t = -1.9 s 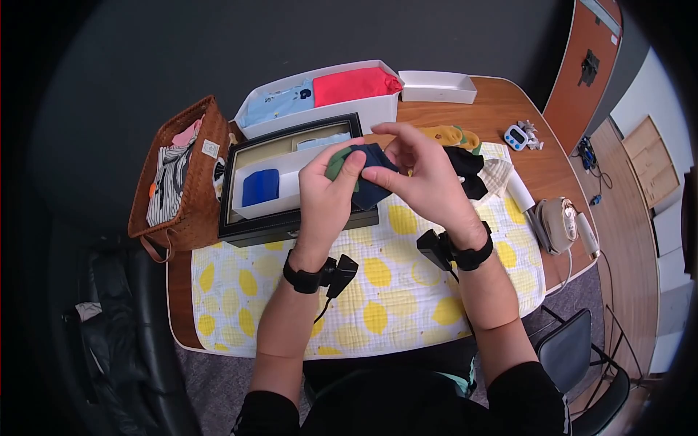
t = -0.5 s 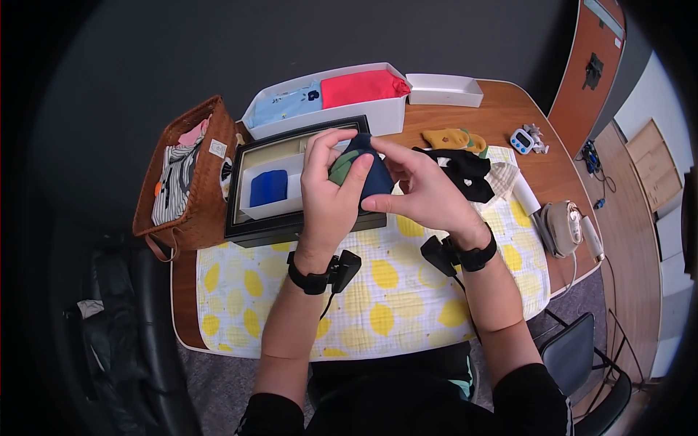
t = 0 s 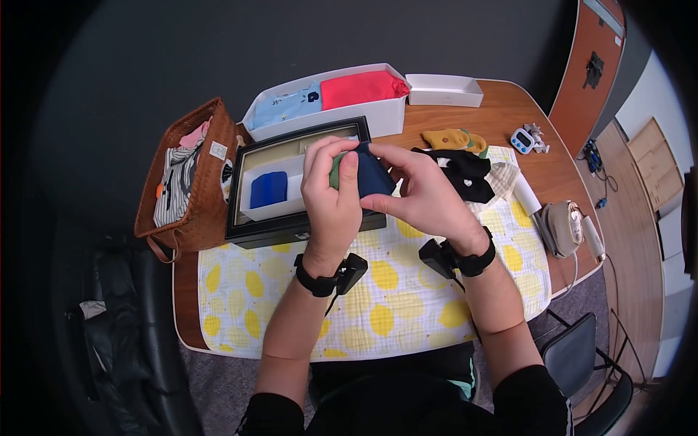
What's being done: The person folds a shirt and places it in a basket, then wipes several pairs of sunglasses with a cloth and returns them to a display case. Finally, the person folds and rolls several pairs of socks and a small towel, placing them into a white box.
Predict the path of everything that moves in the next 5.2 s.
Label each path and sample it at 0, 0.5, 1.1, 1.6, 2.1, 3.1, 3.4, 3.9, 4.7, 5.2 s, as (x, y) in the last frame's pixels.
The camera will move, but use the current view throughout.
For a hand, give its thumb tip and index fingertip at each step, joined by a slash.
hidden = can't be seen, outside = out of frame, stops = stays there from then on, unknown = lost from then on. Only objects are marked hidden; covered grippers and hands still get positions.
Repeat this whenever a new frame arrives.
navy and green sock bundle: (366, 173) (376, 187) (386, 160) (379, 157) (379, 156) (379, 172) (393, 179) (383, 177) (364, 179) (353, 174)
left hand: (352, 154)/(350, 141) (365, 175)/(380, 161) (358, 171)/(363, 167) (346, 175)/(351, 155) (377, 190)/(392, 174) (376, 175)/(377, 155) (402, 192)/(397, 163) (373, 176)/(388, 161) (368, 158)/(374, 156) (354, 150)/(363, 145)
right hand: (366, 204)/(361, 154) (393, 194)/(375, 157) (401, 169)/(389, 142) (387, 172)/(404, 154) (381, 168)/(399, 153) (386, 169)/(390, 149) (395, 168)/(389, 159) (410, 146)/(387, 147) (395, 167)/(388, 154) (381, 177)/(374, 152)

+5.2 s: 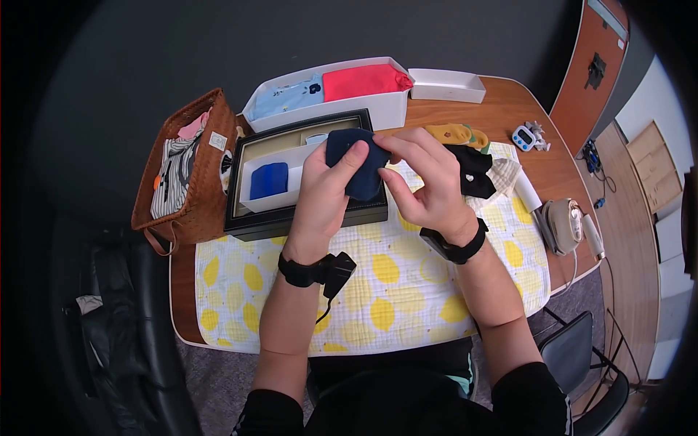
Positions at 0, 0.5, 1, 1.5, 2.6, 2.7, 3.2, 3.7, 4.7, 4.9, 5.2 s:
navy and green sock bundle: (359, 165) (365, 172) (353, 163) (368, 157) (293, 148) (292, 157) (310, 168) (316, 168) (303, 173) stops
left hand: (360, 140)/(369, 136) (365, 146)/(376, 152) (335, 132)/(364, 139) (349, 144)/(365, 140) (310, 164)/(304, 114) (309, 181)/(309, 138) (317, 184)/(325, 169) (340, 179)/(336, 178) (382, 255)/(368, 258) stops
right hand: (388, 168)/(382, 142) (390, 164)/(388, 152) (404, 140)/(394, 138) (375, 165)/(384, 144) (370, 184)/(369, 159) (364, 192)/(362, 178) (367, 186)/(363, 185) (364, 183)/(361, 164) (448, 121)/(449, 104) (466, 126)/(480, 130) (455, 132)/(473, 136)

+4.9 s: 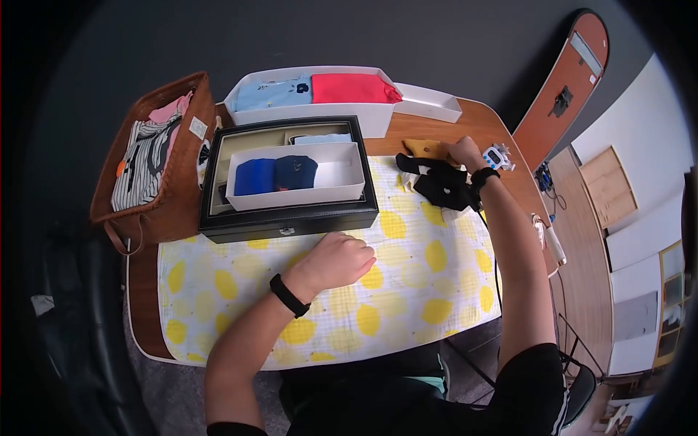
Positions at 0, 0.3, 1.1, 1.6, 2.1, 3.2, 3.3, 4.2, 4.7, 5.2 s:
mustard sock with green cuff: hidden hidden (399, 244) (373, 258) (372, 253) (356, 215) (368, 197) (406, 176) (396, 158) (382, 156)
mustard sock with green cuff: (424, 148) (424, 148) (424, 148) (439, 151) (453, 138) (372, 248) (385, 227) (416, 180) (417, 174) (402, 188)
left hand: (372, 261)/(357, 263) (372, 260)/(357, 263) (408, 257)/(405, 218) (376, 265)/(382, 235) (371, 259)/(379, 252) (354, 240)/(358, 221) (373, 251)/(367, 212) (416, 171)/(408, 181) (438, 181)/(430, 147) (400, 154)/(403, 133)
right hand: (443, 143)/(454, 148) (432, 147)/(447, 153) (417, 239)/(420, 234) (455, 149)/(461, 145) (467, 131)/(468, 128) (381, 229)/(381, 224) (403, 201)/(402, 197) (459, 137)/(457, 141) (455, 158)/(451, 135) (427, 160)/(435, 146)

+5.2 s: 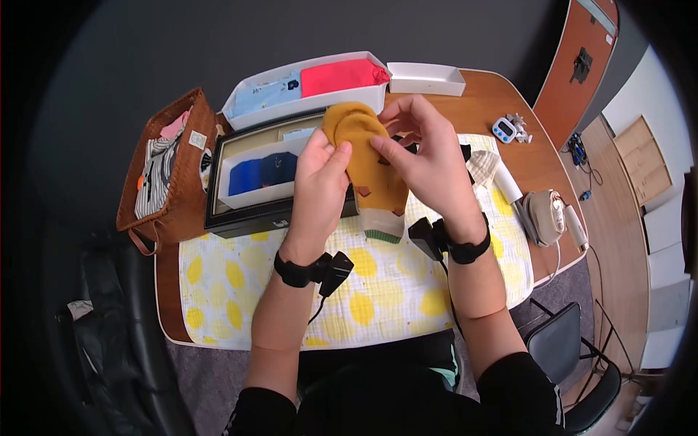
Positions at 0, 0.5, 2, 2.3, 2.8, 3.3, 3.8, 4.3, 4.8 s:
mustard sock with green cuff: (356, 142) (361, 136) (388, 126) (402, 130) (408, 125) (421, 123) (418, 124) (377, 145) (373, 149)
mustard sock with green cuff: (375, 172) (384, 177) (391, 129) (406, 133) (412, 128) (424, 126) (421, 127) (380, 148) (377, 152)
left hand: (347, 140)/(355, 117) (342, 132)/(364, 120) (403, 185)/(396, 153) (411, 188)/(408, 171) (395, 184)/(399, 158) (391, 207)/(404, 146) (385, 205)/(406, 175) (388, 166)/(390, 137) (393, 182)/(393, 154)
right hand: (375, 141)/(384, 125) (376, 136)/(376, 131) (391, 111)/(394, 114) (414, 99)/(404, 105) (431, 93)/(425, 98) (453, 86)/(431, 83) (446, 87)/(425, 88) (394, 105)/(383, 100) (391, 112)/(381, 103)

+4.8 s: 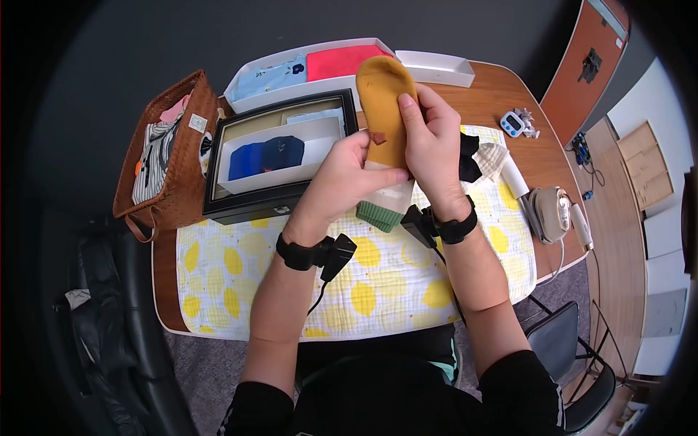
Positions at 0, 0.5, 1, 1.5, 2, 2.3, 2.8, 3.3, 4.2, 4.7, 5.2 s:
mustard sock with green cuff: (384, 134) (376, 127) (397, 121) (386, 134) (388, 133) (377, 137) (373, 156) (377, 162) (366, 156) (368, 141) (358, 140)
mustard sock with green cuff: (387, 137) (379, 131) (400, 125) (389, 137) (391, 136) (380, 141) (377, 159) (381, 166) (369, 160) (371, 145) (360, 138)
left hand: (404, 170)/(404, 141) (394, 161)/(388, 135) (406, 184)/(414, 165) (409, 170)/(420, 158) (401, 174)/(411, 161) (393, 157)/(395, 141) (355, 128)/(365, 112) (350, 129)/(369, 108) (358, 130)/(358, 120) (363, 131)/(377, 134) (344, 128)/(365, 116)
right hand: (404, 97)/(393, 88) (383, 104)/(375, 115) (409, 91)/(402, 97) (407, 98)/(386, 84) (402, 96)/(397, 95) (390, 104)/(385, 107) (376, 119)/(368, 116) (385, 122)/(377, 120) (365, 130)/(363, 114) (378, 124)/(379, 104) (389, 134)/(370, 132)

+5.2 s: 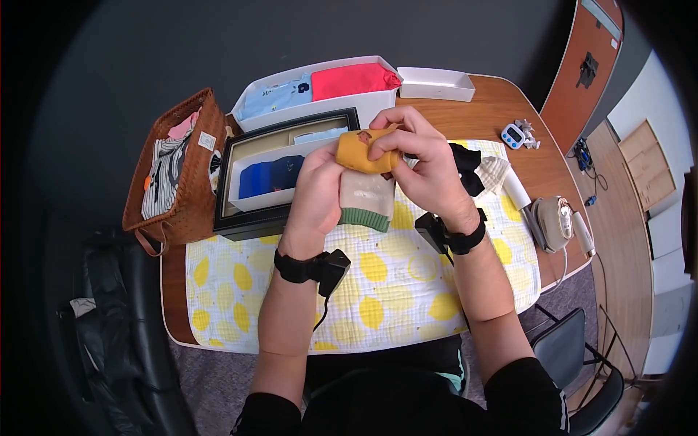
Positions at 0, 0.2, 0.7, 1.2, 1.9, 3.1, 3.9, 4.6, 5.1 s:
mustard sock with green cuff: (364, 161) (368, 160) (364, 149) (377, 141) (371, 144) (363, 151) (380, 174) (360, 144) (365, 152)
mustard sock with green cuff: (366, 159) (370, 158) (367, 145) (379, 133) (373, 143) (366, 151) (382, 176) (360, 146) (366, 155)
left hand: (351, 149)/(370, 137) (343, 139)/(364, 125) (357, 141)/(360, 127) (359, 141)/(383, 141) (364, 170)/(371, 129) (382, 156)/(382, 144) (394, 178)/(393, 158) (369, 150)/(358, 124) (374, 160)/(366, 129)
right hand: (394, 155)/(376, 154) (402, 155)/(379, 154) (376, 134)/(378, 117) (386, 138)/(394, 120) (396, 148)/(382, 145) (387, 132)/(387, 152) (374, 150)/(390, 157) (387, 141)/(392, 138) (394, 142)/(380, 132)

